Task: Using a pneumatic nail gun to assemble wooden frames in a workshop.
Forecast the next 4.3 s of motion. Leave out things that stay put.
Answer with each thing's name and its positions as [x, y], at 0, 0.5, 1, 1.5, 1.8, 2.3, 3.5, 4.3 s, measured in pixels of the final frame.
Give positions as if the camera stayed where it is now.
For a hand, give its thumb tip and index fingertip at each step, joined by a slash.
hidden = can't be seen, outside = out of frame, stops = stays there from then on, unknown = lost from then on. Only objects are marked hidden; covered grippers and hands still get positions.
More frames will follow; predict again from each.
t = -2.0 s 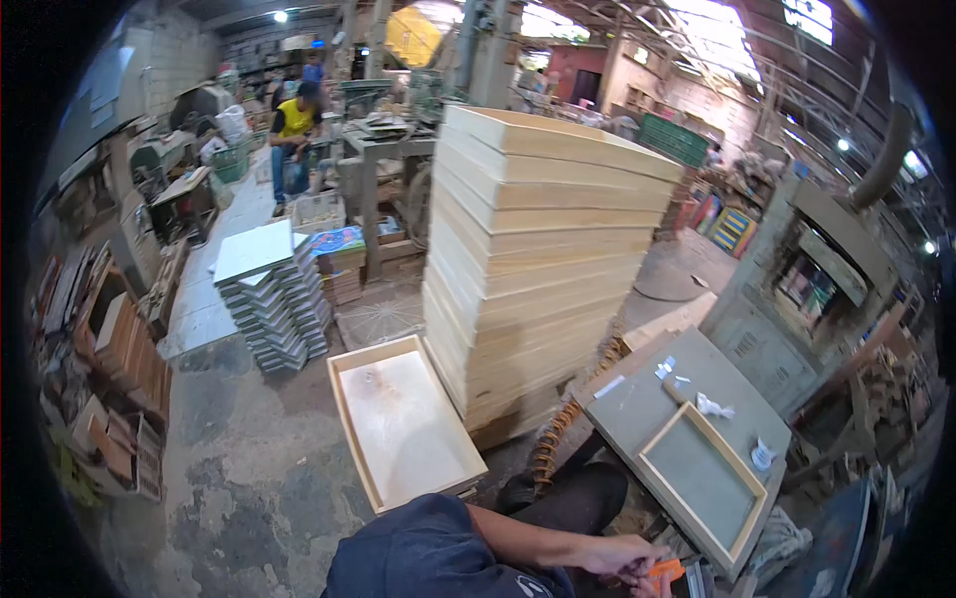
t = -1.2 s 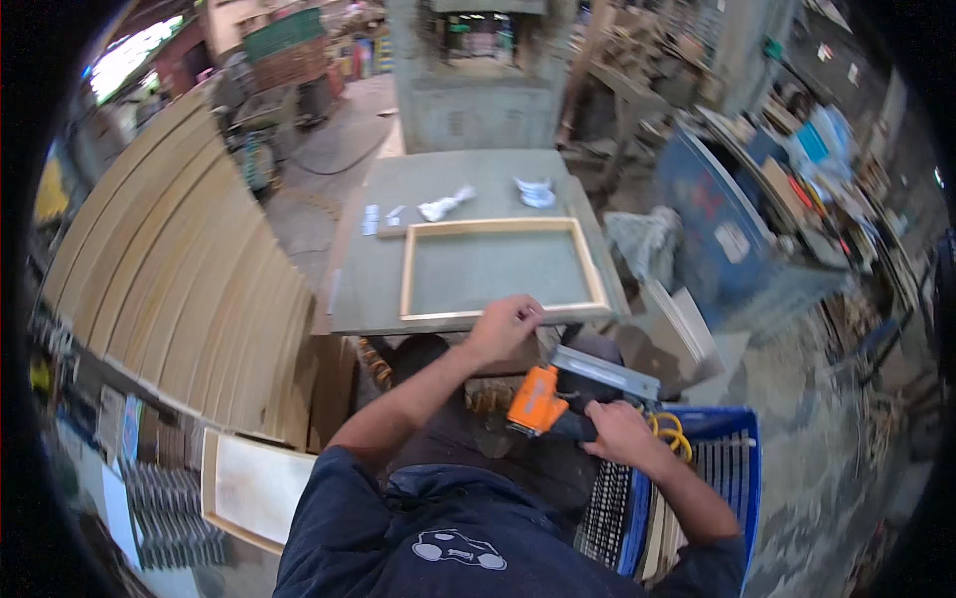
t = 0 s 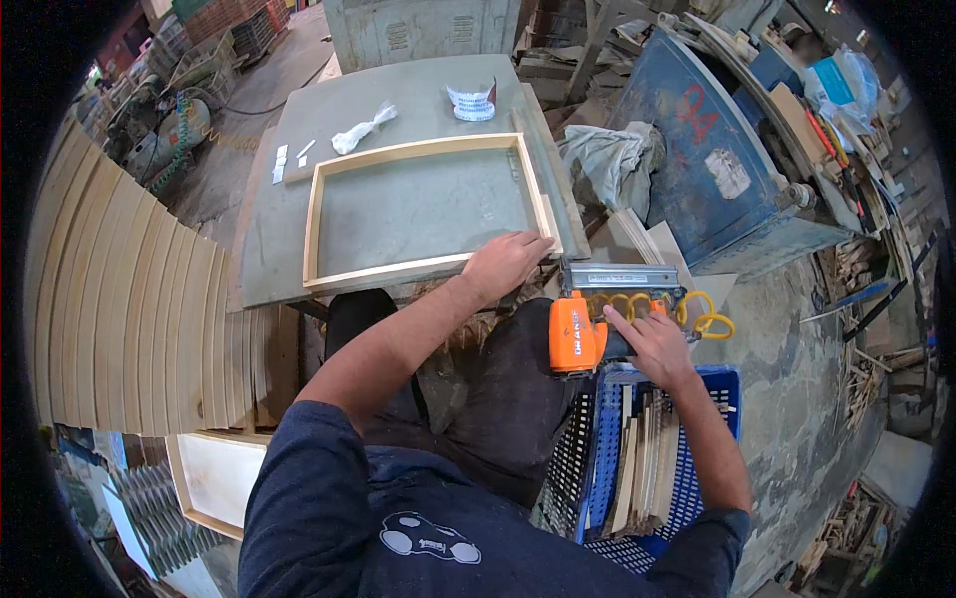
orange pneumatic nail gun: [600, 317] [594, 329] [530, 391] [524, 388] [525, 389] [523, 391] [517, 392] [554, 364]
left hand: [544, 257]/[549, 241] [543, 258]/[546, 238] [545, 256]/[550, 242] [544, 255]/[548, 239] [550, 249]/[542, 221] [498, 153]/[506, 134] [532, 266]/[529, 253] [537, 258]/[539, 241]
right hand: [635, 343]/[609, 306] [627, 360]/[605, 320] [570, 412]/[535, 380] [563, 411]/[529, 373] [569, 420]/[533, 370] [565, 424]/[535, 368] [556, 434]/[533, 364] [594, 393]/[567, 351]

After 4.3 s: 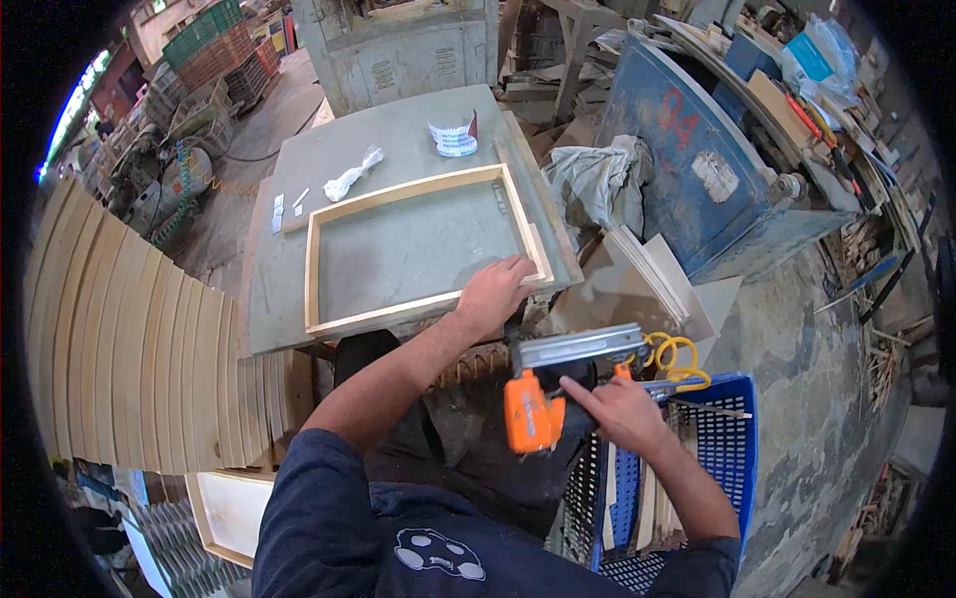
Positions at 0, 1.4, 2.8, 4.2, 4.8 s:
orange pneumatic nail gun: [556, 392] [587, 338] stops
right hand: [599, 416]/[566, 378] [625, 361]/[596, 326] [628, 354]/[600, 324] stops

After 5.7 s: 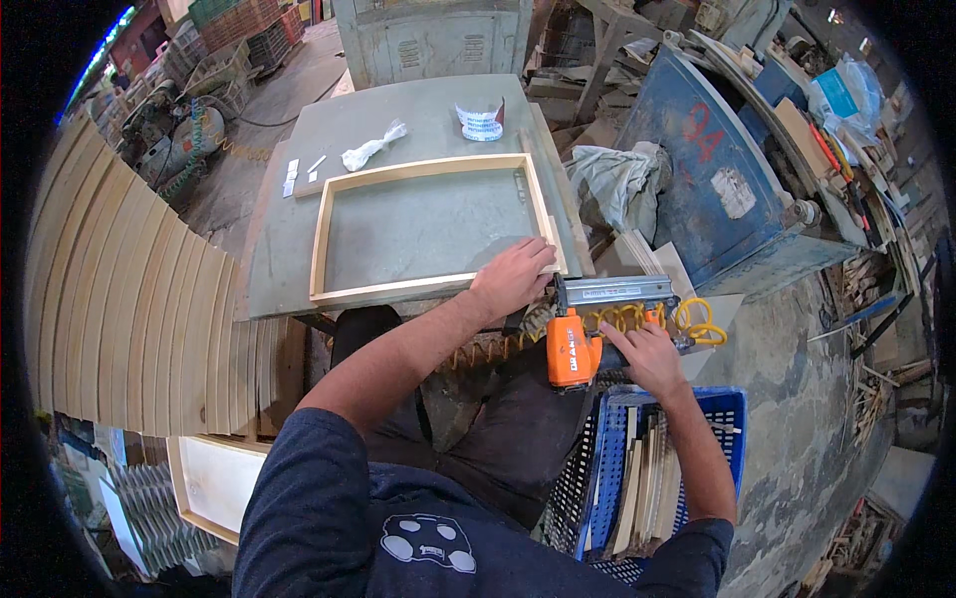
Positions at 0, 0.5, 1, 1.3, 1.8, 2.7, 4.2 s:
orange pneumatic nail gun: [595, 330] [595, 331] [593, 336] [581, 378] [504, 437] [475, 429] [469, 428]
rectangular wooden frame: [433, 223] [434, 224] [433, 225] [431, 225] [433, 221] [394, 221] [417, 224]
left hand: [548, 277]/[550, 258] [548, 276]/[551, 257] [548, 277]/[551, 259] [546, 278]/[551, 256] [563, 286]/[578, 264] [354, 281]/[350, 264] [330, 304]/[327, 294]
right hand: [627, 352]/[605, 323] [626, 350]/[605, 323] [626, 358]/[605, 328] [618, 400]/[596, 368] [537, 457]/[512, 418] [508, 442]/[477, 404] [337, 284]/[353, 287]

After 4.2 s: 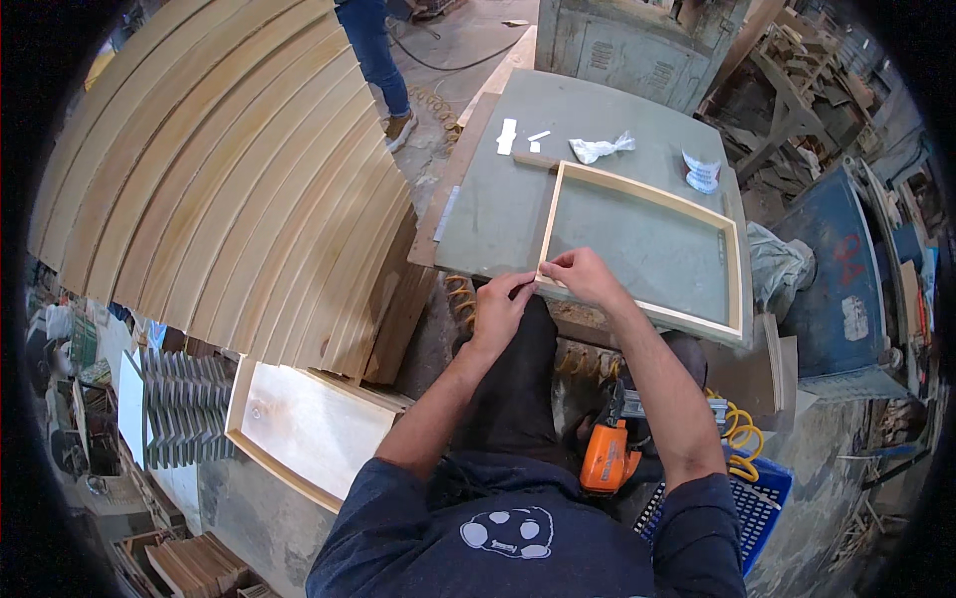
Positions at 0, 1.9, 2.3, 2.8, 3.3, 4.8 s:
right hand: [543, 267]/[551, 274] [539, 269]/[547, 272] [532, 270]/[538, 272] [525, 265]/[532, 265] [529, 260]/[540, 268] [558, 249]/[549, 261]

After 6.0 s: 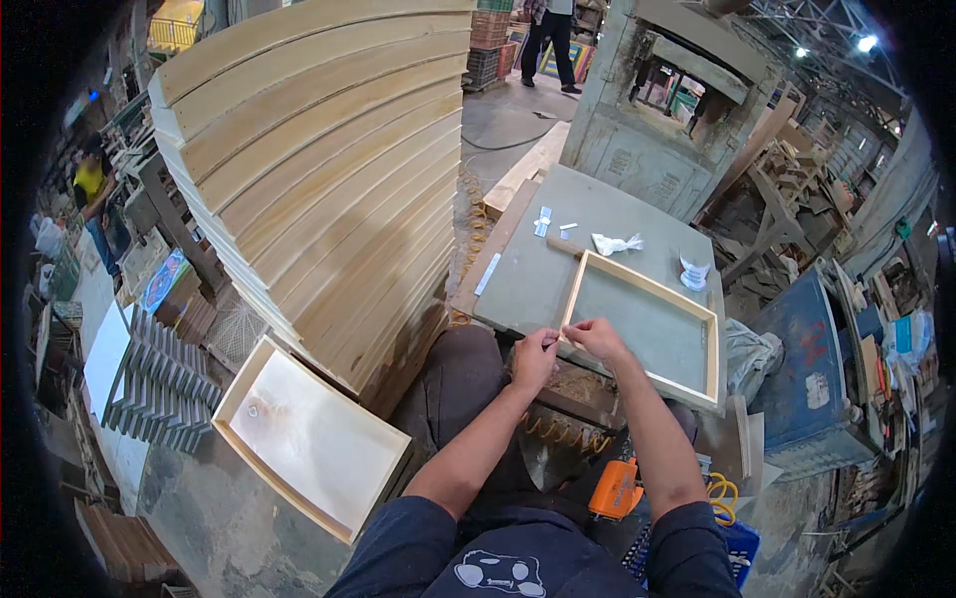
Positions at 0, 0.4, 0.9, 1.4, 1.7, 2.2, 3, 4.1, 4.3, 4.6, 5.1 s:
rectangular wooden frame: [644, 324] [645, 326] [639, 329] [632, 327] [623, 322] [619, 315] [640, 332] stops
right hand: [563, 329]/[566, 339] [561, 328]/[565, 338] [566, 326]/[567, 335] [579, 326]/[577, 331] [594, 329]/[592, 327] [588, 348]/[586, 339] [656, 536]/[667, 476] [645, 521]/[647, 468] stops

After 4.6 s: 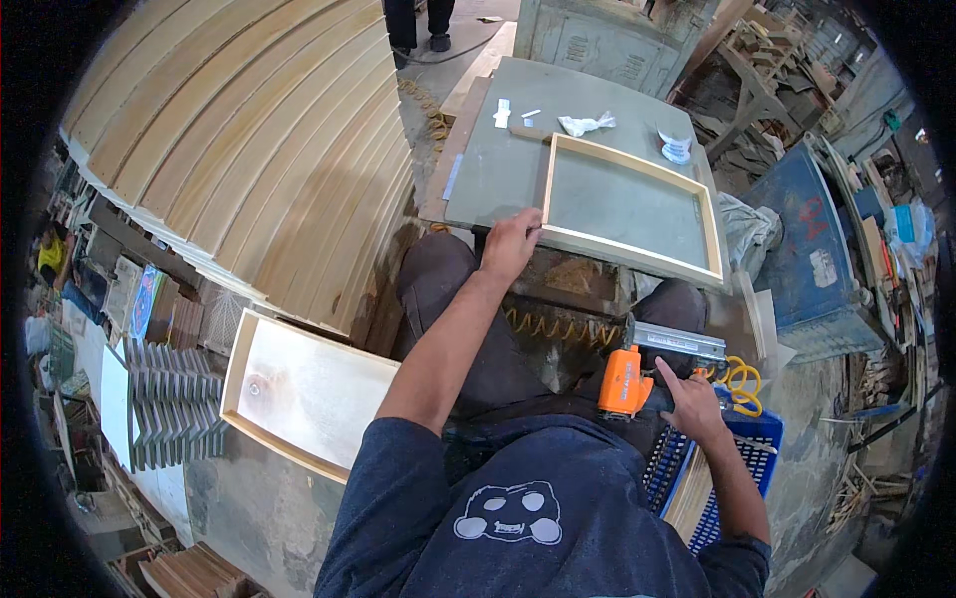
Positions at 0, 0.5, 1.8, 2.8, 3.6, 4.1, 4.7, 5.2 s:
orange pneumatic nail gun: [647, 372] [648, 374] [646, 413] stops
right hand: [666, 417]/[661, 358] [665, 417]/[662, 357] [641, 331]/[652, 288] [540, 222]/[544, 226] [540, 226]/[543, 225] [540, 224]/[543, 223] [539, 223]/[547, 218] [647, 294]/[657, 245]

